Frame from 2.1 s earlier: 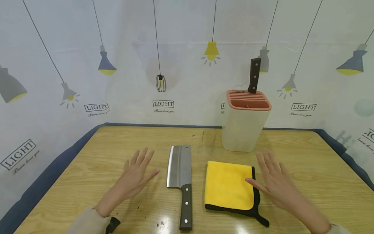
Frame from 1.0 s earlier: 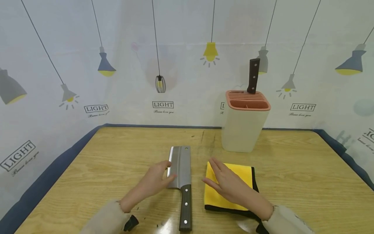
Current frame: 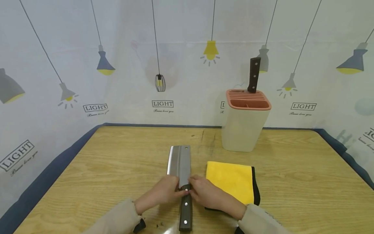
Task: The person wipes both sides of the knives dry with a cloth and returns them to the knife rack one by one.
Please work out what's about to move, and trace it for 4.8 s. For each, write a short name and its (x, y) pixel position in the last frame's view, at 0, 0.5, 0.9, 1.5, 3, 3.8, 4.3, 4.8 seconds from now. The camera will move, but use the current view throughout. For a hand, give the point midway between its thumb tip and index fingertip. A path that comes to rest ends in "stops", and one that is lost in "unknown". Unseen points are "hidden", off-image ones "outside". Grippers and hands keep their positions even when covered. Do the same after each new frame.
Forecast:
steel cleaver with dark handle: (182, 175) (182, 176) (181, 176) (181, 174) (183, 170) (191, 159) (200, 157) (202, 157)
left hand: (184, 188) (186, 193) (187, 194) (185, 194) (194, 187) (196, 182) (203, 175) (207, 176)
right hand: (189, 183) (192, 188) (192, 187) (189, 186) (188, 179) (194, 166) (201, 162) (203, 162)

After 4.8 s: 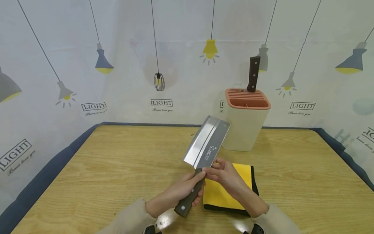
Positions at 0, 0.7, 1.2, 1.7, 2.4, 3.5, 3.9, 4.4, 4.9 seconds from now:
steel cleaver with dark handle: (201, 157) (197, 156) (191, 152) stops
yellow cloth with black trim: (230, 186) (230, 186) (230, 186) (230, 184) (229, 178) (231, 155) (229, 156) (223, 160) (225, 160)
left hand: (206, 175) (201, 176) (195, 172) (195, 172) (195, 172) (193, 173) (195, 175) (196, 178) (195, 179)
right hand: (202, 161) (206, 164) (216, 180) (219, 186) (220, 174) (223, 152) (212, 155) (205, 164) (208, 164)

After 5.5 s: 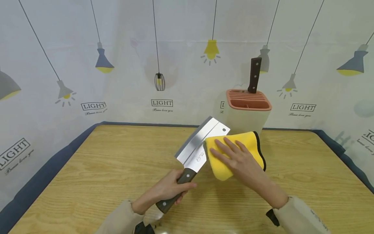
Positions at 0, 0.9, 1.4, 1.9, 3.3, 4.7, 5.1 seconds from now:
steel cleaver with dark handle: (194, 157) (196, 161) (196, 161) (197, 160) (192, 164) (199, 165) (200, 165)
yellow cloth with black trim: (235, 154) (249, 147) (247, 148) (235, 154) (224, 157) (247, 145) (237, 149)
left hand: (193, 182) (190, 186) (191, 187) (192, 186) (193, 187) (193, 191) (194, 191)
right hand: (220, 153) (232, 144) (229, 145) (217, 154) (210, 160) (229, 142) (219, 148)

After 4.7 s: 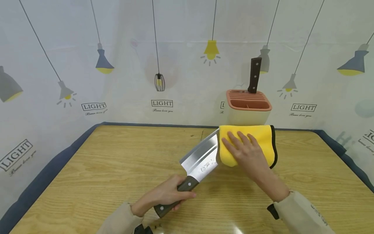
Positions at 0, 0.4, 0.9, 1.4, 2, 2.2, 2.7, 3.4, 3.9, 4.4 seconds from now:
steel cleaver with dark handle: (199, 165) (199, 165) (194, 165) (189, 170) (189, 167) (192, 165) (199, 162) stops
yellow cloth with black trim: (247, 146) (237, 149) (225, 154) (216, 158) (218, 157) (222, 154) (234, 146) (247, 143) (246, 145) (233, 148)
right hand: (229, 142) (219, 148) (207, 157) (201, 165) (203, 162) (206, 157) (218, 148) (231, 140) (228, 141) (216, 149)

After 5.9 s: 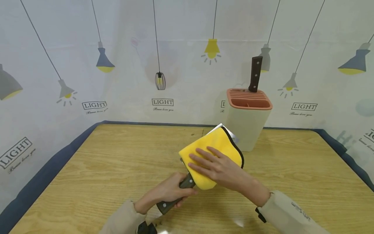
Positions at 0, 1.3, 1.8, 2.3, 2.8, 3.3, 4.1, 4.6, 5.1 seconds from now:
steel cleaver with dark handle: (189, 178) (197, 159) (196, 159) (197, 159) (197, 160) (190, 162) (190, 173) (191, 160) (197, 159)
yellow cloth with black trim: (212, 157) (228, 142) (235, 138) (239, 137) (231, 144) (218, 150) (213, 153) (220, 149) (230, 144)
right hand: (198, 164) (213, 144) (220, 137) (221, 135) (213, 145) (203, 154) (200, 160) (207, 153) (216, 147)

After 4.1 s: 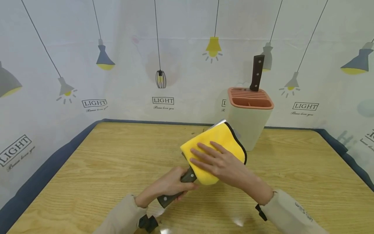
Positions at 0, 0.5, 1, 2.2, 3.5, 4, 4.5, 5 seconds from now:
steel cleaver with dark handle: (191, 172) (191, 159) (198, 158) (199, 159) (191, 171) (191, 161) (198, 157) (198, 157)
yellow cloth with black trim: (214, 153) (220, 148) (231, 143) (245, 142) (217, 157) (221, 152) (234, 145) (242, 143)
right hand: (201, 159) (208, 152) (216, 147) (228, 139) (203, 163) (208, 158) (220, 148) (227, 142)

